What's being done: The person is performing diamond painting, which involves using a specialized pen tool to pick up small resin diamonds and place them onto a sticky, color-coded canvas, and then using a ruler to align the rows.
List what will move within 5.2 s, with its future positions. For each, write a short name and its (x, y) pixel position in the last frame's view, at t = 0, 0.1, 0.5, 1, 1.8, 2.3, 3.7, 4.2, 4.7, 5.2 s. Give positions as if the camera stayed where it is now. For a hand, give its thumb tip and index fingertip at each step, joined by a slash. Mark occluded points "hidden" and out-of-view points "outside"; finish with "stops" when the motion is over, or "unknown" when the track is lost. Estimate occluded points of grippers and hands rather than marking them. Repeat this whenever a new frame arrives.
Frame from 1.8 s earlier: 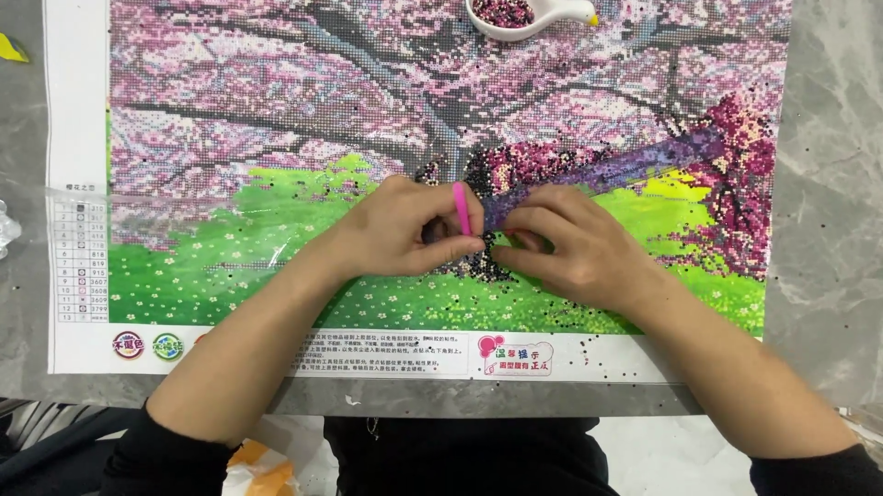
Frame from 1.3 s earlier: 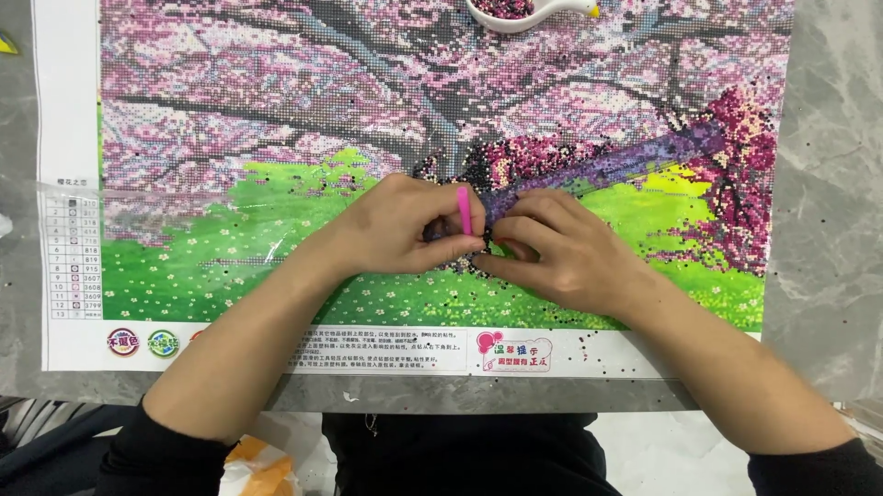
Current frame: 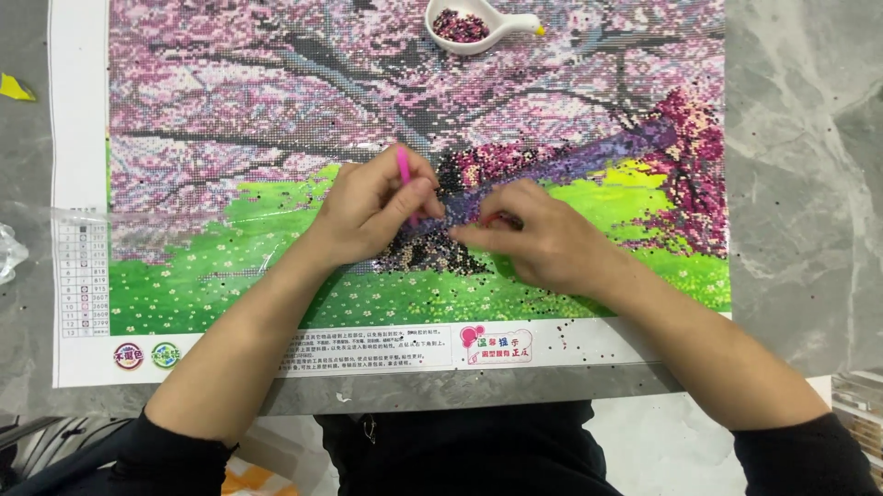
translucent purple ruler: (538, 176) (541, 174) (514, 207) (494, 227) (484, 228) (485, 227) (476, 228) (479, 228) (474, 228) (499, 175)
pink diamond painting pen: (407, 182) (404, 172) (448, 259) (444, 286) (441, 272) (437, 270) hidden hidden hidden (494, 210)
small red wax piece: (494, 220) (504, 213) (504, 200) (492, 221) (505, 201) hidden hidden hidden hidden hidden
left hand: (429, 184)/(437, 186) (420, 177)/(436, 189) (457, 256)/(457, 256) (469, 281)/(449, 281) (464, 264)/(440, 270) (467, 264)/(447, 273) unknown
right hand: (492, 233)/(461, 244) (503, 222)/(468, 228) (514, 209)/(485, 215) (497, 228)/(476, 238) (517, 200)/(503, 215) (520, 200)/(504, 214) (536, 206)/(496, 201) (538, 207)/(499, 200) (526, 187)/(500, 204) (553, 161)/(533, 170)

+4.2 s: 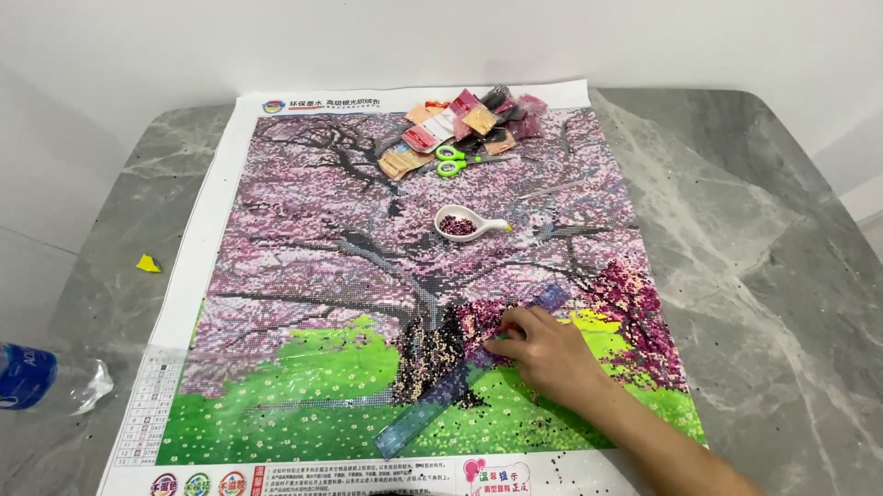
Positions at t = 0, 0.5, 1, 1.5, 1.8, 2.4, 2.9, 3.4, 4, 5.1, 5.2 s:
translucent purple ruler: (476, 366) (471, 364) (487, 324) (489, 318) (491, 318) (493, 320) (493, 320) (490, 325) (457, 313) (448, 310) (447, 312)
pink diamond painting pen: hidden hidden (483, 348) (465, 355) (468, 345) (464, 345) (471, 337) (475, 333) (453, 319) (448, 308) (447, 314)
right hand: (521, 349)/(490, 344) (506, 332)/(489, 346) (526, 314)/(513, 320) (527, 311)/(506, 315) (529, 312)/(506, 315) (544, 306)/(522, 310) (544, 305)/(524, 309) (547, 298)/(524, 301) (525, 315)/(501, 319) (525, 311)/(506, 314) (525, 309)/(507, 312)

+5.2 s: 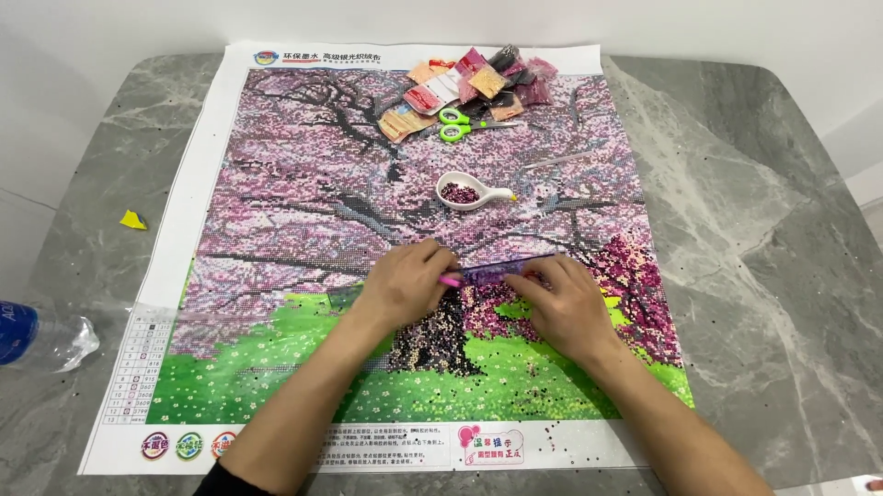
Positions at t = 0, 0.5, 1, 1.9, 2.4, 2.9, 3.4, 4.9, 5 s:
translucent purple ruler: (448, 280) (272, 192) (290, 217) (289, 178) (231, 258) (263, 352) (247, 298) (223, 382) (218, 381)
pink diamond painting pen: (448, 281) (268, 191) (297, 203) (274, 182) (238, 251) (267, 349) (254, 284) (235, 373) (235, 371)
clear plastic cover film: (246, 338) (246, 338) (246, 338) (246, 338) (246, 338) (246, 338) (246, 338) (246, 338) (209, 385)
left hand: (452, 275)/(448, 266) (272, 185)/(274, 176) (289, 214)/(296, 202) (286, 175)/(286, 157) (227, 255)/(239, 247) (253, 341)/(270, 339) (242, 290)/(257, 278) (228, 382)/(244, 343) (225, 379)/(249, 336)
right hand: (529, 279)/(510, 281) (529, 279)/(509, 286) (515, 287)/(500, 294) (508, 296)/(496, 303) (506, 301)/(495, 308) (512, 302)/(496, 308) (511, 303)/(496, 307) (517, 304)/(490, 303) (516, 305)/(490, 303)

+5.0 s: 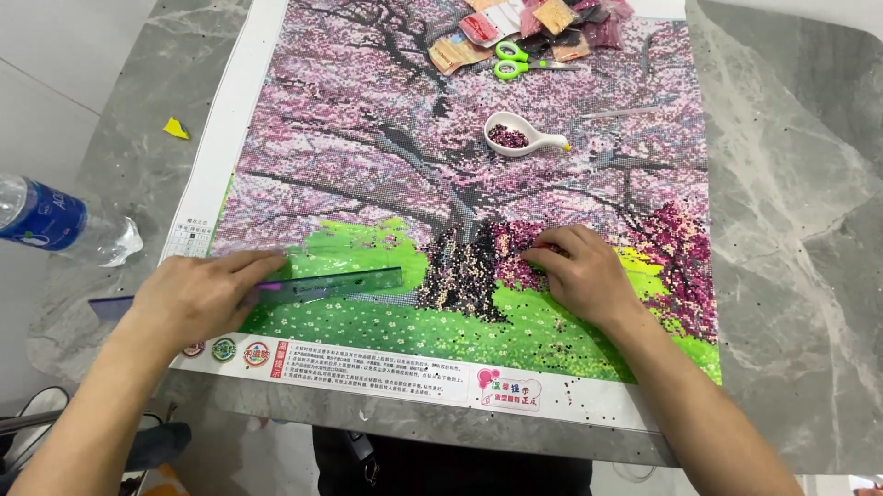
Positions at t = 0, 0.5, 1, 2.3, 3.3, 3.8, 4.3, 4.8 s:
translucent purple ruler: (251, 293) (260, 239) (268, 204) (259, 191) (254, 254) (270, 326) (322, 366) (217, 338)
pink diamond painting pen: (268, 287) (283, 234) (268, 194) (268, 181) (271, 244) (273, 313) (327, 356) (244, 317)
clear plastic cover film: (262, 269) (277, 252) (288, 233) (279, 230) (267, 250) (268, 279) (298, 299) (279, 318)
left hand: (258, 293)/(282, 255) (264, 237)/(272, 223) (257, 208)/(259, 185) (258, 205)/(262, 182) (259, 237)/(270, 229) (254, 320)/(272, 306) (328, 350)/(326, 349) (233, 343)/(250, 318)
right hand: (551, 258)/(525, 253) (548, 256)/(529, 256) (546, 253)/(529, 256) (325, 344)/(320, 341) (315, 268)/(299, 253) (323, 276)/(324, 273) (332, 264)/(320, 250) (318, 281)/(292, 266)

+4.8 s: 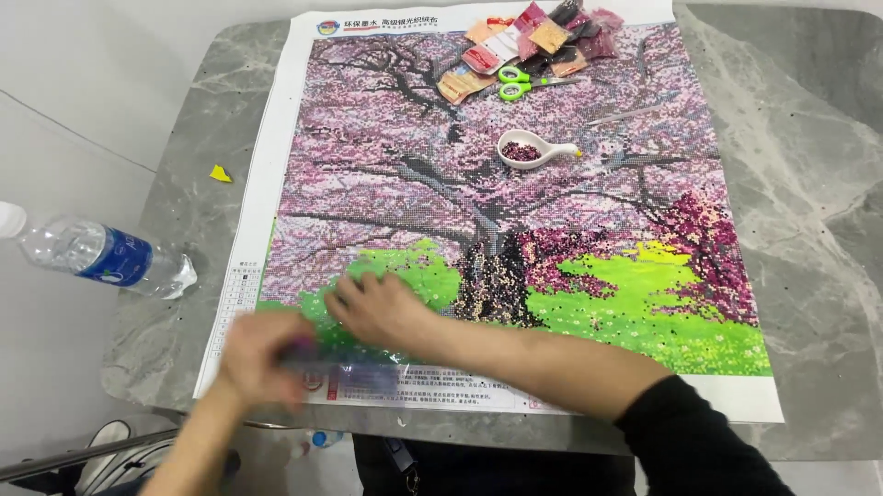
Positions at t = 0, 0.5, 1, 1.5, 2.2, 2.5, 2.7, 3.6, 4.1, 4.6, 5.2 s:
translucent purple ruler: (283, 365) (293, 248) (294, 280) (283, 312) (290, 421) (279, 332) (280, 224) (296, 186) (328, 188) (386, 192) (376, 180)
pink diamond painting pen: (304, 344) (308, 237) (306, 267) (291, 303) (299, 421) (280, 331) (297, 222) (300, 162) (336, 170) (393, 182) (384, 169)
small red wax piece: hidden hidden hidden hidden hidden hidden hidden (714, 183) (700, 188) stops
clear plastic cover film: (331, 344) (341, 335) (342, 330) (337, 329) (331, 327) (348, 322) stops
left hand: (297, 369)/(308, 345) (318, 242)/(305, 250) (315, 273)/(300, 288) (301, 308)/(287, 308) (310, 420)/(292, 410) (293, 333)/(272, 334) (312, 220)/(285, 226) (313, 163)/(300, 165) (348, 169)/(342, 179) (398, 185)/(394, 176) (380, 171)/(369, 149)
right hand: (363, 306)/(338, 295) (399, 399)/(367, 391) (385, 370)/(372, 378) (384, 382)/(370, 383) (376, 392)/(368, 406) (435, 308)/(408, 314) (563, 217)/(553, 207) (710, 187)/(713, 168) (705, 191)/(702, 177) stops

